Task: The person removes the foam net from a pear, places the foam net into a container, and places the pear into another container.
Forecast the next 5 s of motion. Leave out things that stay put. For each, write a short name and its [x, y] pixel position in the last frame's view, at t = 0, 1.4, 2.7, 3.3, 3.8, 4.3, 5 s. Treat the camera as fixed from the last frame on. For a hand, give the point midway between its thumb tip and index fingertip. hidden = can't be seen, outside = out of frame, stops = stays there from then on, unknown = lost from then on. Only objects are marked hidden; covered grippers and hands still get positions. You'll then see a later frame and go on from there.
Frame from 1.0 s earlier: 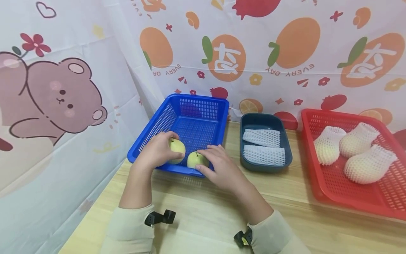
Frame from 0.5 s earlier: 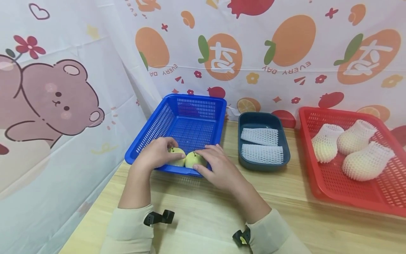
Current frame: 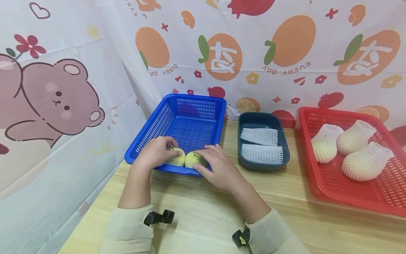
yellow pear: [362, 166] [362, 166] [359, 163] [359, 165] [359, 155] [303, 179] [267, 195]
white foam net: [367, 162] [367, 162] [363, 161] [362, 163] [365, 152] [306, 174] [269, 189]
left hand: [168, 150] [278, 163] [325, 191] [324, 191] [315, 187] [279, 173] [259, 178]
right hand: [183, 160] [347, 138] [354, 150] [359, 154] [370, 143] [300, 165] [258, 181]

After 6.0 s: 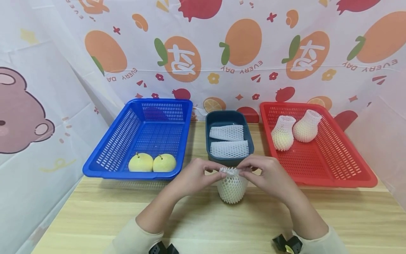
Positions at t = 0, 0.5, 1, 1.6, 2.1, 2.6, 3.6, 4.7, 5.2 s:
white foam net: [232, 185] [231, 182] [231, 180] [231, 171] [224, 148] [225, 125] [225, 132] [226, 137] [226, 140]
left hand: [217, 175] [216, 170] [220, 174] [218, 164] [222, 147] [201, 123] [220, 144] [217, 150] [223, 167]
right hand: [228, 173] [230, 171] [228, 168] [214, 168] [209, 150] [228, 127] [225, 131] [220, 145] [219, 144]

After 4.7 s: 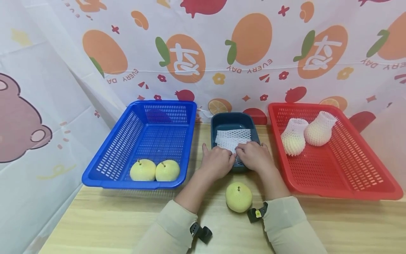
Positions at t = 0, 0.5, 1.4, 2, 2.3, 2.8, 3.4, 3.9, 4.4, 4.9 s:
yellow pear: [239, 197] [239, 197] [231, 176] [198, 146] [169, 141] [136, 144] [126, 158] stops
left hand: [223, 155] [230, 176] [218, 160] [185, 133] [162, 135] [129, 140] [122, 155] [130, 143] [242, 142] [281, 167]
right hand: [225, 149] [225, 149] [217, 144] [181, 145] [157, 142] [144, 162] [146, 167] [169, 150] [270, 109] [280, 132]

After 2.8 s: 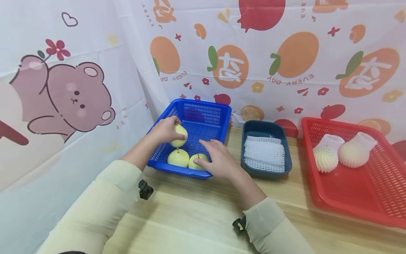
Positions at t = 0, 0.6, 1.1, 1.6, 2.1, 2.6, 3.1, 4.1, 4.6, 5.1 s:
yellow pear: [178, 135] [168, 146] stops
yellow pear: [325, 159] [325, 159] [325, 159] [325, 159] [326, 157] [330, 157] [329, 148] [263, 189] stops
white foam net: [327, 153] [327, 153] [327, 153] [327, 153] [328, 153] [332, 153] [334, 143] [265, 183] [266, 180] [270, 169]
left hand: [173, 130] [165, 143] [173, 134] [277, 145] [313, 176] [304, 169] [283, 146] [254, 177] [255, 173] [258, 160]
right hand: [186, 150] [187, 155] [210, 143] [307, 119] [314, 143] [321, 141] [333, 131] [253, 175] [262, 174] [258, 159]

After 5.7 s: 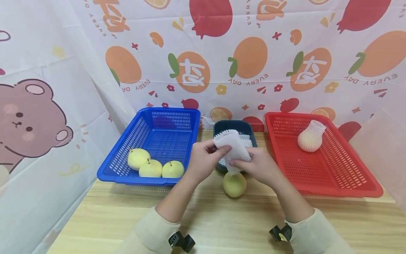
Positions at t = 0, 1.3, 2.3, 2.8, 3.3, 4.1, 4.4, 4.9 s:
yellow pear: [235, 185] [235, 185] [235, 185] [235, 185] [235, 184] [227, 161] [225, 149] [195, 134]
left hand: [218, 145] [224, 163] [220, 163] [220, 163] [227, 173] [218, 140] [219, 139] [192, 128]
right hand: [221, 158] [236, 148] [224, 156] [223, 152] [227, 149] [215, 154] [212, 148] [194, 148]

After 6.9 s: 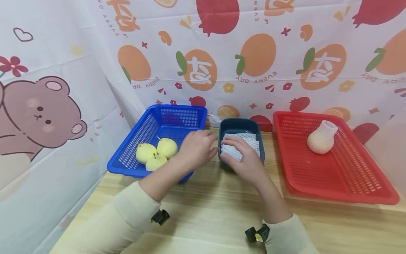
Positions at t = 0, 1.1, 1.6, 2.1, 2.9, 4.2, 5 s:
yellow pear: [320, 141] [320, 141] hidden hidden [281, 127] [233, 180] [232, 177]
white foam net: [322, 137] [322, 137] hidden hidden [284, 124] [233, 176] [233, 170]
left hand: [207, 145] [226, 167] [226, 169] [229, 167] [231, 150] [223, 171] [226, 163]
right hand: [210, 148] [298, 116] unknown

